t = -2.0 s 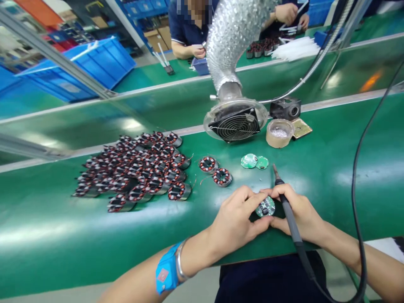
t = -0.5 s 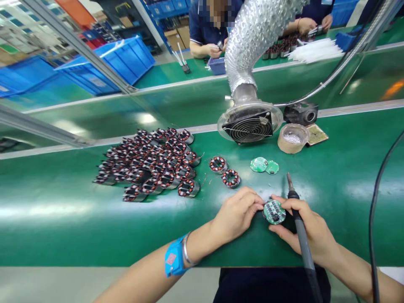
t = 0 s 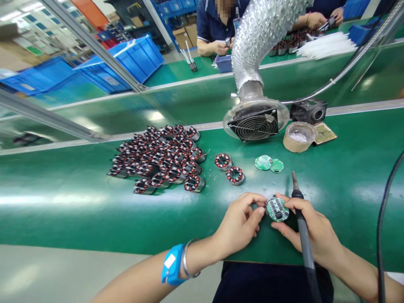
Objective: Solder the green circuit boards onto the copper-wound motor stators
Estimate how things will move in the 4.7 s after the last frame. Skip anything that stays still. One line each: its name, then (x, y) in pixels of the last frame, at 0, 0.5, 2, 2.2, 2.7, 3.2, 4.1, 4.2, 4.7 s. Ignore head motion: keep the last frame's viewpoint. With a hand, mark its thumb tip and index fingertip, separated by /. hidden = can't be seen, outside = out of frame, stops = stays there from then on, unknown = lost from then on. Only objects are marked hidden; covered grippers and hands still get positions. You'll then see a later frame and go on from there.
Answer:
soldering iron: (302, 226) (300, 228) (303, 204) (292, 205) (297, 203) (297, 201) (298, 206) (301, 208) (298, 200)
stator with green circuit board fitted: (276, 210) (275, 210) (273, 231) stops
copper-wound stator: (235, 175) (235, 175) (259, 195) (266, 196) (274, 196) (275, 199) stops
round green circuit board: (265, 162) (265, 162) (265, 162) (265, 162) (265, 162) (265, 162) (279, 196) (279, 196) (278, 193)
left hand: (265, 208)/(265, 205) (276, 237)/(273, 202) (257, 204)/(260, 183) (269, 212)/(265, 185) (258, 186)/(254, 181) (256, 181)/(248, 187) (254, 211)/(263, 190) (259, 198)/(262, 191) (278, 208)/(275, 203)
right hand: (279, 221)/(284, 207) (276, 223)/(283, 208) (286, 194)/(286, 186) (272, 209)/(272, 189) (280, 207)/(276, 189) (283, 209)/(279, 188) (287, 205)/(276, 194) (287, 204)/(277, 192) (288, 203)/(274, 187)

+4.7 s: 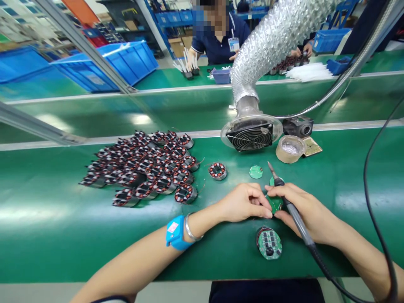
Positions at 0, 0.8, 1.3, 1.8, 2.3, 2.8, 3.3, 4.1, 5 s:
soldering iron: (292, 210) (290, 220) (330, 255) (324, 254) (319, 257) (317, 263) (335, 241) (305, 219) (325, 237)
left hand: (274, 219)/(270, 214) (268, 209)/(264, 209) (268, 210)/(266, 211) (266, 209)/(266, 212) (266, 209)/(265, 213) (265, 209)/(264, 213) (266, 210)/(265, 213) (273, 213)/(273, 214) (269, 212)/(269, 218)
right hand: (282, 213)/(270, 198) (284, 208)/(267, 204) (322, 253)/(302, 231) (316, 244)/(298, 232) (313, 245)/(295, 235) (309, 249)/(291, 238) (318, 234)/(306, 217) (283, 214)/(280, 205) (306, 221)/(290, 213)

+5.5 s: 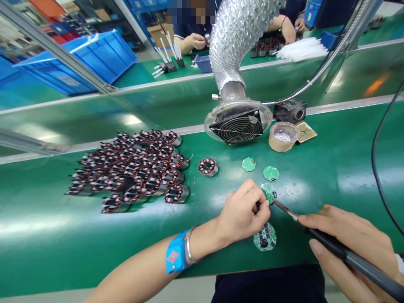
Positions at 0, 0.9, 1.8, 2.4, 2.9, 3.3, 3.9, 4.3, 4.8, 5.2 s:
soldering iron: (331, 244) (330, 246) (296, 202) (284, 199) (316, 214) (309, 225) (308, 229) (319, 225) (303, 206) (290, 198)
left hand: (263, 202)/(263, 208) (262, 201)/(261, 208) (269, 198)/(262, 201) (265, 193)/(258, 198) (261, 194)/(260, 199) (261, 195)/(260, 200) (260, 194)/(259, 200) (261, 194)/(258, 201) (267, 211)/(261, 189) (266, 205)/(263, 192)
right hand: (321, 237)/(303, 226) (322, 236)/(303, 228) (279, 201)/(271, 189) (273, 192)/(264, 194) (301, 209)/(280, 192) (302, 220)/(285, 211) (302, 224)/(282, 218) (312, 218)/(294, 211) (283, 204)/(276, 201) (267, 187)/(261, 188)

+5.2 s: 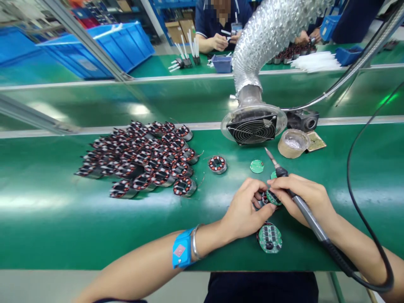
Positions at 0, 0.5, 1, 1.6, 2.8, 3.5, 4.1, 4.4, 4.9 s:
soldering iron: (300, 204) (300, 214) (301, 211) (301, 218) (297, 218) (295, 221) (300, 223) stops
copper-wound stator: (268, 199) (270, 203) (271, 201) (277, 205) (277, 207) (277, 207) stops
round green circuit board: (273, 197) (275, 201) (273, 198) (280, 202) (277, 206) stops
left hand: (272, 208)/(270, 195) (268, 208)/(271, 194) (266, 206)/(278, 190) (270, 209)/(276, 194) (276, 215)/(284, 199) (283, 218)/(283, 197) (269, 211)/(268, 196) (270, 205)/(266, 203) (269, 212)/(265, 204)
right hand: (277, 190)/(272, 190) (281, 210)/(273, 203) (278, 207)/(274, 193) (284, 211)/(276, 203) (278, 218)/(285, 195) (275, 215)/(282, 199) stops

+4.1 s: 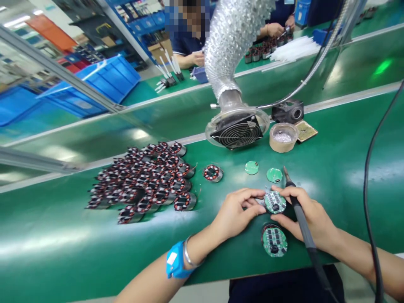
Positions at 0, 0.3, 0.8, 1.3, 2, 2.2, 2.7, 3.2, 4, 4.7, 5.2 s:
soldering iron: (300, 217) (301, 216) (302, 214) (304, 212) (309, 203) (311, 207) (316, 212) (301, 214) (317, 210) hidden hidden
stator with green circuit board fitted: (274, 240) (274, 240) (274, 240) (274, 240) (274, 240) (274, 240) (274, 240) (274, 240) (272, 230) (200, 116) (178, 118)
copper-wound stator: (274, 203) (269, 205) (264, 203) (265, 204) (268, 207) (268, 206) (270, 209) (272, 214) (274, 207) (196, 107) (173, 111)
round green circuit board: (275, 201) (271, 204) (266, 202) (267, 203) (270, 206) (271, 205) (272, 207) (272, 211) (274, 204) (207, 143) (169, 108)
copper-wound stator: (185, 201) (185, 201) (185, 201) (185, 201) (185, 201) (185, 201) (185, 201) (185, 201) (185, 201) (185, 201) (176, 187)
left hand: (268, 210)/(266, 194) (268, 204)/(265, 202) (269, 211)/(264, 204) (264, 205)/(270, 209) (279, 215)/(271, 197) (275, 213)/(272, 197) (289, 261)/(271, 193) (261, 213)/(259, 205) (282, 247)/(287, 197) (210, 121)/(199, 108) (196, 184)/(187, 172)
right hand: (277, 212)/(281, 195) (276, 212)/(281, 197) (277, 212)/(282, 196) (280, 213)/(284, 197) (286, 215)/(290, 195) (286, 214)/(288, 194) (288, 212)/(288, 192) (278, 214)/(278, 198) (296, 202)/(291, 187) unknown

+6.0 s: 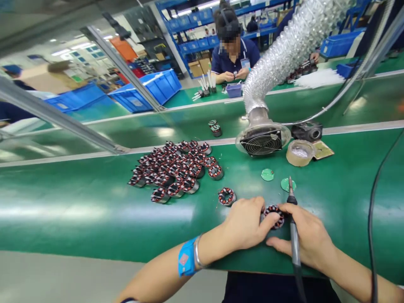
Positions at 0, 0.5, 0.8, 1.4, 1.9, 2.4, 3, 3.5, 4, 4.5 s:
soldering iron: (294, 231) (305, 221) (307, 219) (307, 218) (302, 198) (312, 196) (317, 223) (312, 222) (341, 239) (345, 273)
copper-wound stator: (273, 216) (282, 215) (282, 213) (284, 210) (290, 215) stops
round green circuit board: (288, 184) (288, 184) (288, 184) (288, 184) (288, 186) (297, 189) (293, 214) stops
left hand: (276, 214)/(263, 213) (282, 217)/(277, 209) (264, 203)/(258, 206) (263, 194)/(255, 200) (270, 228)/(278, 205) (278, 213)/(280, 212) (289, 223)/(282, 221) stops
right hand: (276, 233)/(280, 210) (287, 228)/(284, 207) (289, 227)/(287, 210) (294, 224)/(289, 206) (294, 195)/(288, 187) (300, 197)/(295, 187) (297, 223)/(287, 212) (297, 216)/(288, 212) (325, 235)/(305, 211) (338, 268)/(317, 245)

